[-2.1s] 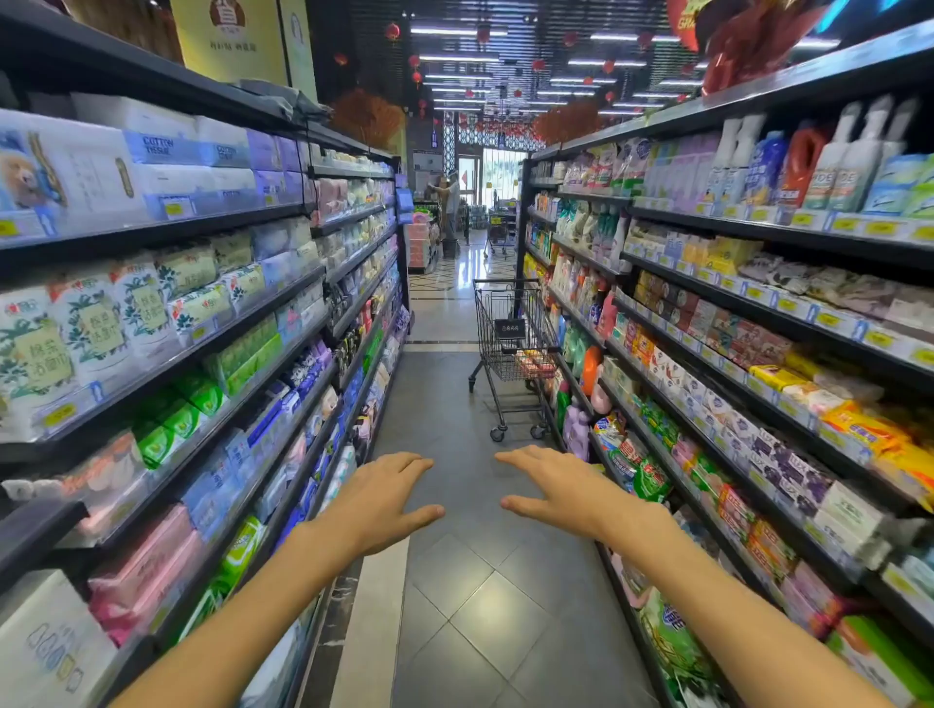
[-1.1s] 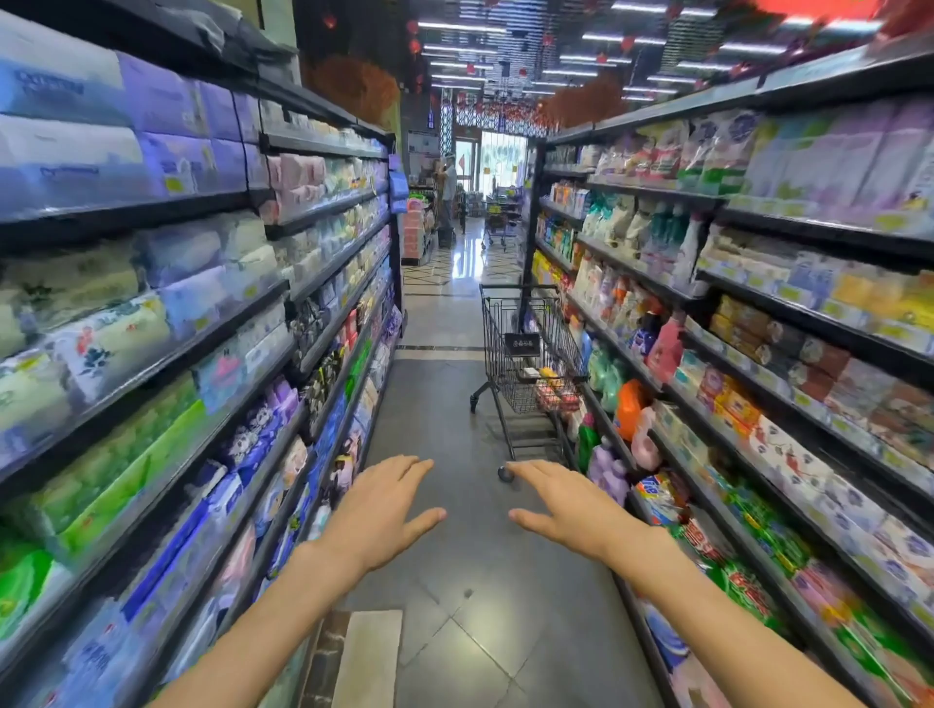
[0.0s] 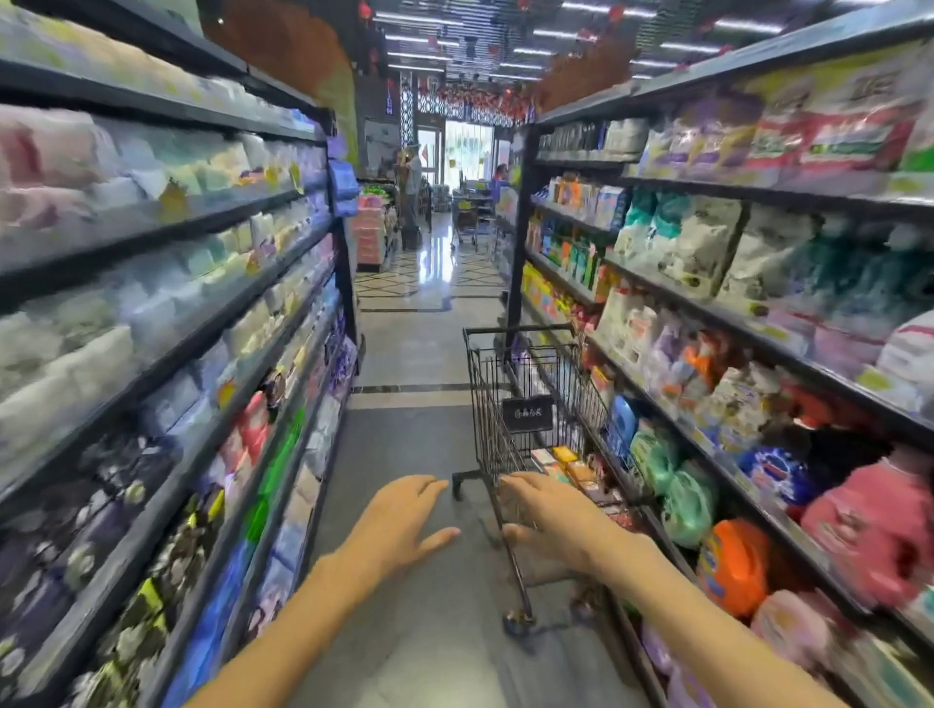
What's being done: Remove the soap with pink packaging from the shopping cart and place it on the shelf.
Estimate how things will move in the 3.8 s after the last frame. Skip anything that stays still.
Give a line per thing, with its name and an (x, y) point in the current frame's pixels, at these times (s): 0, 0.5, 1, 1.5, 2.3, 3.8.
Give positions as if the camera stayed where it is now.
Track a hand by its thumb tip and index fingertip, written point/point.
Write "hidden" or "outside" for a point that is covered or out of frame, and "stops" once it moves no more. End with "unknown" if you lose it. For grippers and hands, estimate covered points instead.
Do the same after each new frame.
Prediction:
pink and white soap box: (572, 507) (572, 507) (572, 507) (572, 507) (572, 507) (550, 478)
left hand: (457, 538)/(434, 518) (492, 383)/(494, 367) (553, 374)/(557, 369) (573, 419)/(586, 417) (557, 487)/(575, 489) (548, 469)/(552, 469)
right hand: (505, 525)/(502, 470) (517, 394)/(522, 369) (576, 376)/(585, 371) (600, 422)/(619, 422) (582, 474)/(597, 480) (576, 512)/(596, 522)

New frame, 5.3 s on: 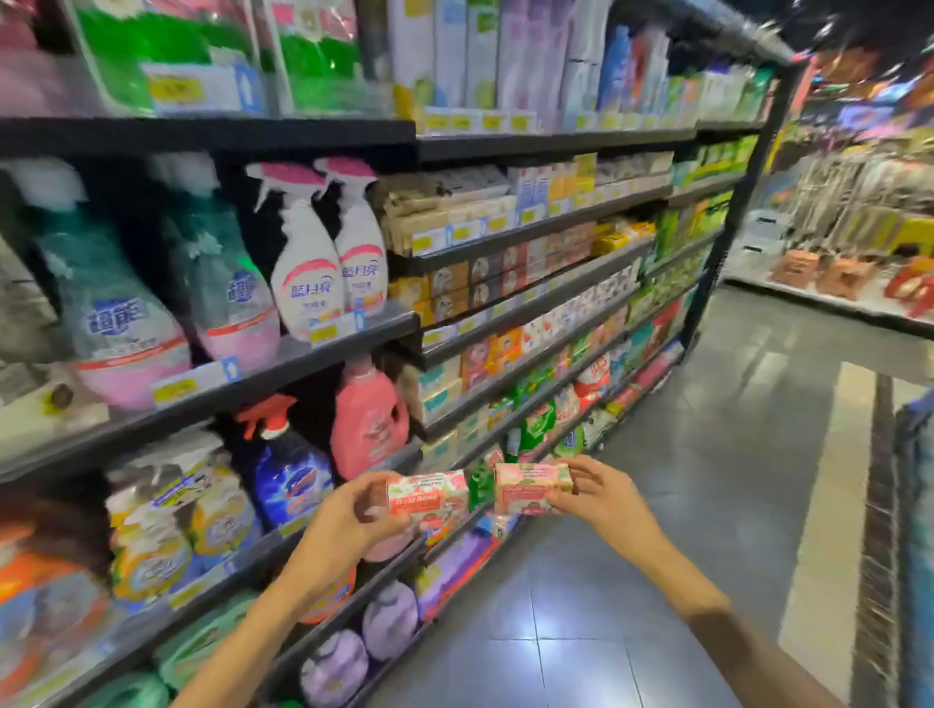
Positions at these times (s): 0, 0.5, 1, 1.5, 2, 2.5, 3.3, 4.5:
pink and white soap box: (428, 499) (674, 388) (729, 323) (687, 265) (613, 244) (576, 258) stops
pink soap box with green trim: (533, 488) (771, 397) (813, 331) (750, 262) (665, 227) (641, 218) (616, 227) (612, 236)
left hand: (408, 531)/(400, 489) (670, 401)/(664, 372) (726, 325)/(722, 306) (684, 265)/(682, 251) (616, 245)/(607, 235) (581, 256)/(561, 254) stops
right hand: (551, 508)/(555, 474) (790, 403)/(791, 381) (829, 338)/(829, 322) (760, 266)/(758, 256) (663, 233)/(658, 226) (634, 226)/(627, 219) (606, 235)/(598, 229) (602, 253)/(600, 242)

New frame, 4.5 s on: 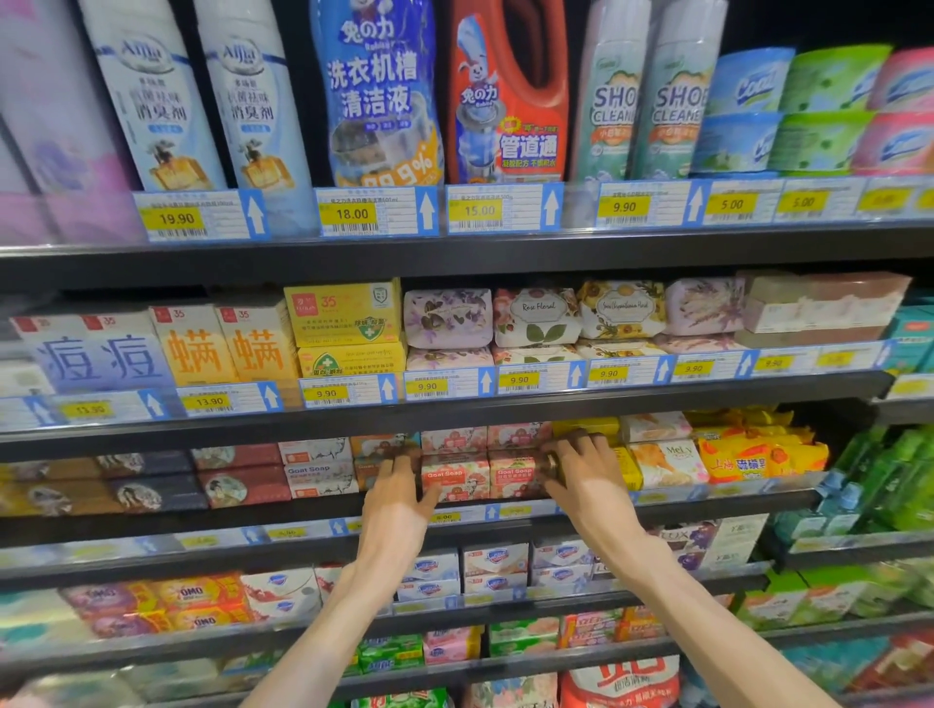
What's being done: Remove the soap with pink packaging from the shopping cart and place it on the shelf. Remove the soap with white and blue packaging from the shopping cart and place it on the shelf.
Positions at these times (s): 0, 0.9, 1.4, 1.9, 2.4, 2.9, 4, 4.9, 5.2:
left hand: (439, 482)/(417, 470) outside unknown
right hand: (550, 489)/(557, 461) outside unknown

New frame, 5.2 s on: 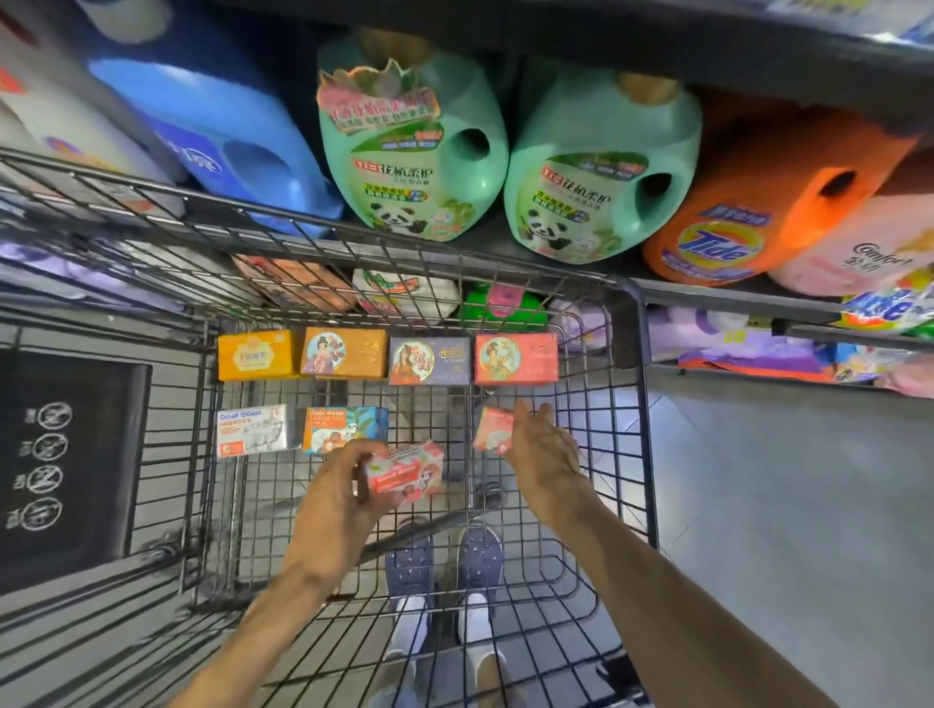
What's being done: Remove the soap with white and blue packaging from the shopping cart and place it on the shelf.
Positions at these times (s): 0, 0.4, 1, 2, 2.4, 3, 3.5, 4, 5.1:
pink and white soap box: (404, 473) (383, 469) (517, 479) hidden hidden hidden hidden hidden hidden
pink soap box with green trim: (498, 431) (493, 449) (706, 462) hidden hidden hidden hidden hidden hidden
left hand: (402, 498)/(389, 451) (373, 506)/(361, 453) (492, 580)/(453, 422) unknown
right hand: (514, 452)/(523, 416) (504, 454)/(513, 447) (816, 579)/(878, 518) unknown

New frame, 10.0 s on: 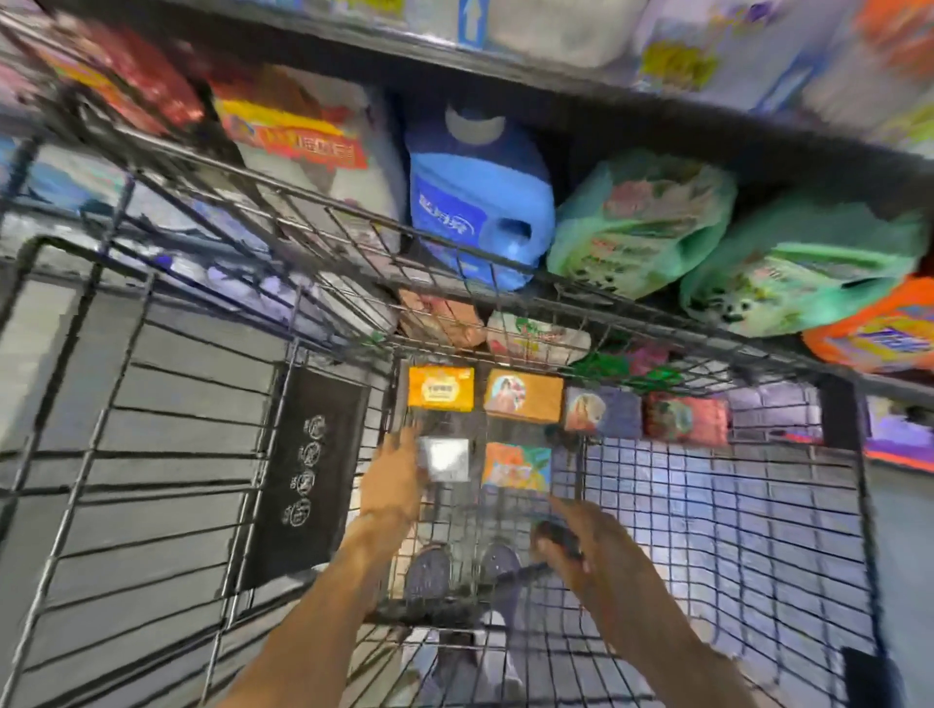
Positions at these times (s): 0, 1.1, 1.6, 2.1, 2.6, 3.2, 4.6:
white goat soap box: (444, 458) (440, 477) (443, 485) (778, 515) hidden hidden hidden
blue and orange soap box: (517, 467) (514, 468) (533, 479) outside hidden hidden hidden
left hand: (416, 478)/(412, 433) (432, 500)/(412, 468) (431, 513)/(415, 473) (746, 576)/(686, 461) unknown
right hand: (538, 540)/(543, 503) (512, 476)/(542, 448) (550, 499)/(564, 469) outside unknown

